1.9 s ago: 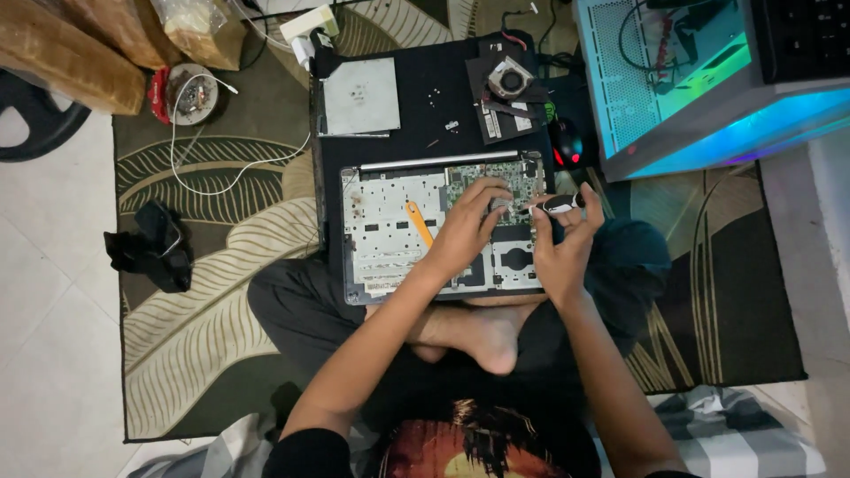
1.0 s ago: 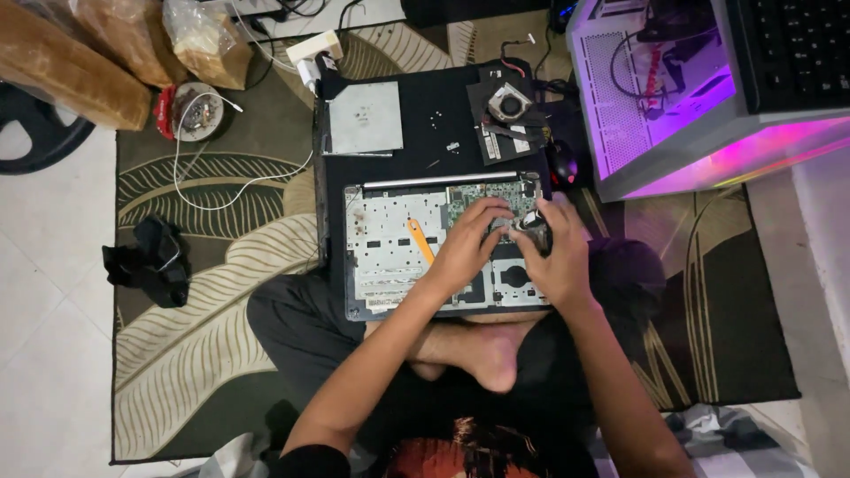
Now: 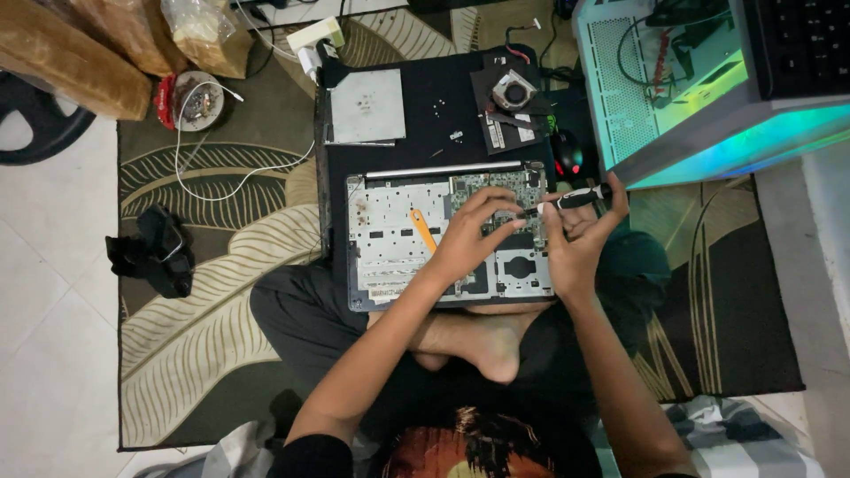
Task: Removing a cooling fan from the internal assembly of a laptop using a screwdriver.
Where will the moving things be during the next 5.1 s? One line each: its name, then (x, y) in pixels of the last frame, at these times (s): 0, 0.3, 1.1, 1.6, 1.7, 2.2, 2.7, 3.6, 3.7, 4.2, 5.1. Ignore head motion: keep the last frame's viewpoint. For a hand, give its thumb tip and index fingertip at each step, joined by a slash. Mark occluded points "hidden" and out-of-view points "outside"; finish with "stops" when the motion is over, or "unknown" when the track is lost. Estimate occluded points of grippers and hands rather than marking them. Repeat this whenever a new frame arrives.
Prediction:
black and silver screwdriver: (575, 199) (604, 206) (619, 234) (617, 233) (618, 231) (615, 231) (620, 234) (477, 192) (455, 201) (427, 207) (437, 218)
orange-handled brush: (424, 231) (424, 231) (424, 231) (424, 231) (424, 231) (424, 231) (424, 231) (424, 231) (424, 231) (424, 231) (440, 272)
small gray metal heatsink plate: (504, 218) (504, 218) (504, 218) (504, 218) (504, 218) (503, 217) (503, 216) (420, 290) (404, 293) (410, 297) (432, 255)
left hand: (519, 219)/(522, 210) (514, 214)/(517, 211) (460, 105)/(459, 104) (500, 167)/(504, 151) (519, 210)/(524, 189) (525, 231)/(532, 208) (521, 230)/(517, 204) (401, 280)/(409, 268) (403, 298)/(401, 273) (398, 303)/(408, 285) (387, 266)/(428, 251)
right hand: (551, 208)/(615, 174) (578, 210)/(653, 189) (596, 239)/(656, 222) (595, 236)/(652, 219) (596, 235)/(651, 217) (594, 234)/(652, 217) (600, 235)/(659, 219) (484, 211)/(482, 181) (463, 216)/(461, 186) (431, 227)/(442, 217) (429, 281)/(437, 272)

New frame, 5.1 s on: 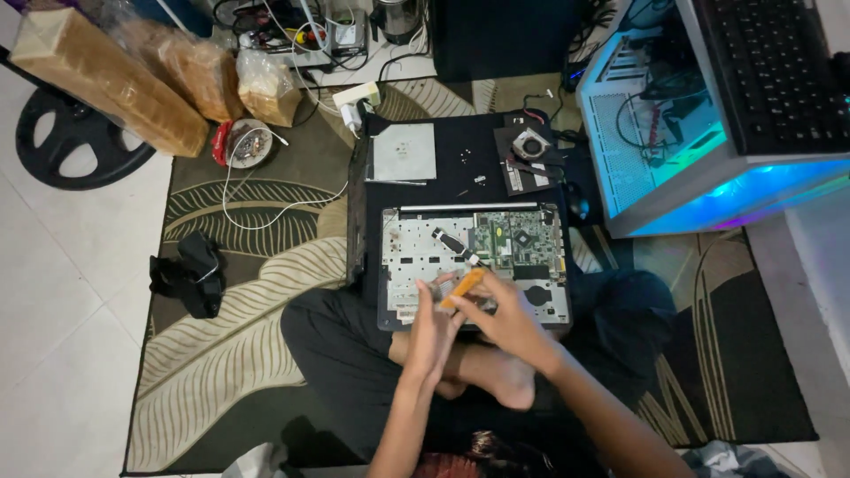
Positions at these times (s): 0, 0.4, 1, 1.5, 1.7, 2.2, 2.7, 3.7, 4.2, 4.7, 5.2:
orange-handled brush: (464, 287) (518, 290) (540, 351) (523, 400) (534, 395) (551, 393) (566, 346) (641, 389) (700, 406) (644, 325) (546, 303)
small gray metal heatsink plate: (442, 292) (484, 292) (511, 336) (489, 386) (493, 387) (507, 389) (520, 369) (581, 389) (634, 393) (589, 318) (498, 305)
left hand: (414, 282)/(449, 273) (446, 276)/(480, 271) (483, 325)/(516, 317) (480, 372)/(493, 346) (478, 377)/(494, 351) (498, 372)/(515, 354) (503, 358)/(531, 334) (537, 354)/(527, 344) (517, 389)/(484, 368) (481, 383)/(482, 358) (483, 321)/(489, 306)
right hand: (454, 294)/(460, 287) (497, 290)/(499, 290) (526, 357)/(529, 359) (515, 418)/(519, 411) (522, 416)/(525, 413) (534, 405)/(534, 401) (539, 364)/(549, 364) (598, 409)/(622, 416) (649, 411)/(677, 423) (603, 332)/(622, 340) (510, 324)/(520, 313)

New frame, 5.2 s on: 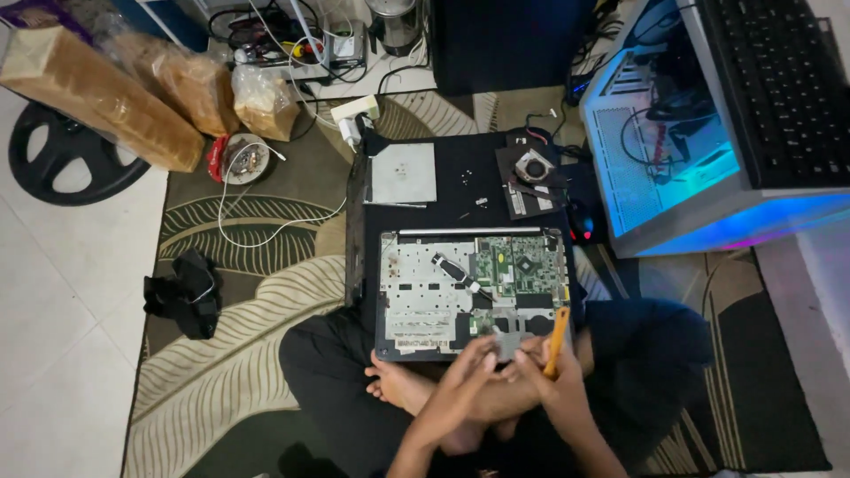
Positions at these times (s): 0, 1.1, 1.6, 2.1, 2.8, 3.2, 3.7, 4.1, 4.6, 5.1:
orange-handled brush: (556, 341) (527, 310) (524, 307) (530, 308) (514, 309) (515, 316) (512, 332) (533, 310) (528, 312) (519, 306)
small gray metal heatsink plate: (507, 345) (489, 302) (490, 302) (491, 300) (489, 306) stops
left hand: (492, 366)/(498, 347) (471, 288)/(497, 285) (476, 288)/(501, 278) (474, 289)/(499, 276) (464, 288)/(506, 277) (470, 288)/(504, 276) (471, 290)/(495, 278) (475, 292)/(498, 282) (479, 293)/(501, 281) (470, 291)/(497, 279)
right hand: (520, 364)/(530, 352) (511, 312)/(508, 310) (514, 309)/(504, 307) (516, 310)/(507, 310) (510, 312)/(502, 309) (510, 323)/(508, 321) (509, 328)/(504, 334) (514, 318)/(507, 320) (511, 318)/(502, 318) (505, 319)/(498, 318)

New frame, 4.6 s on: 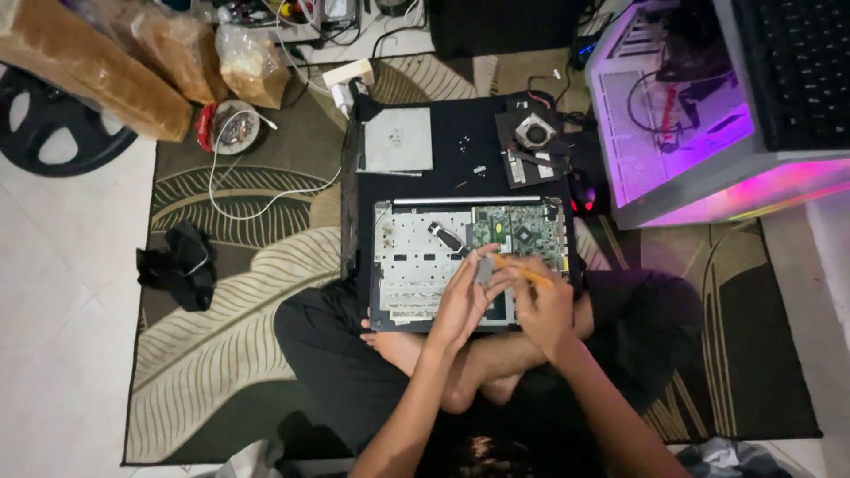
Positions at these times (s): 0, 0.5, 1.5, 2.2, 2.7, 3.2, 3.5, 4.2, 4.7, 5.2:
orange-handled brush: (522, 272) (513, 266) (525, 296) (515, 294) (517, 301) (503, 294) (511, 288) (563, 266) hidden hidden
small gray metal heatsink plate: (485, 270) (481, 269) (488, 281) (481, 288) (474, 286) (476, 294) (472, 291) (421, 275) hidden hidden
left hand: (473, 253)/(496, 242) (464, 252)/(492, 240) (462, 256)/(511, 267) (463, 259)/(511, 264) (443, 262)/(486, 264) (457, 261)/(495, 250) (443, 257)/(490, 244) (401, 246)/(429, 261) (320, 100)/(332, 94) (367, 95)/(374, 104)
right hand: (505, 278)/(496, 278) (499, 280)/(492, 278) (517, 298)/(506, 293) (504, 304)/(493, 296) (501, 308)/(492, 304) (489, 288)/(485, 288) (493, 287)/(490, 290) (540, 255)/(518, 257) (581, 89)/(577, 95) (552, 75)/(556, 92)

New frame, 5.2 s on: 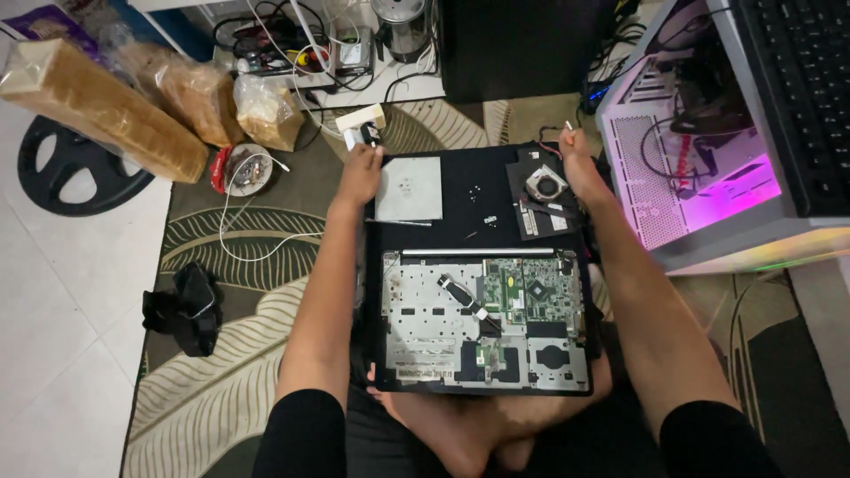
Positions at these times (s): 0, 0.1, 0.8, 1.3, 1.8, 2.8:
orange-handled brush: hidden hidden hidden hidden (650, 288) (524, 389)
small black lap table: (475, 243) (474, 242) (473, 244) (472, 245) (473, 261) (473, 261)
left hand: (378, 147)/(385, 154) (383, 148)/(384, 155) (384, 148)/(381, 154) (383, 152)/(380, 153) (375, 230)/(392, 222) (469, 371)/(513, 360)
right hand: (563, 129)/(566, 145) (561, 130)/(565, 145) (555, 137)/(559, 153) (565, 136)/(564, 143) (662, 276)/(638, 273) (516, 398)/(510, 390)

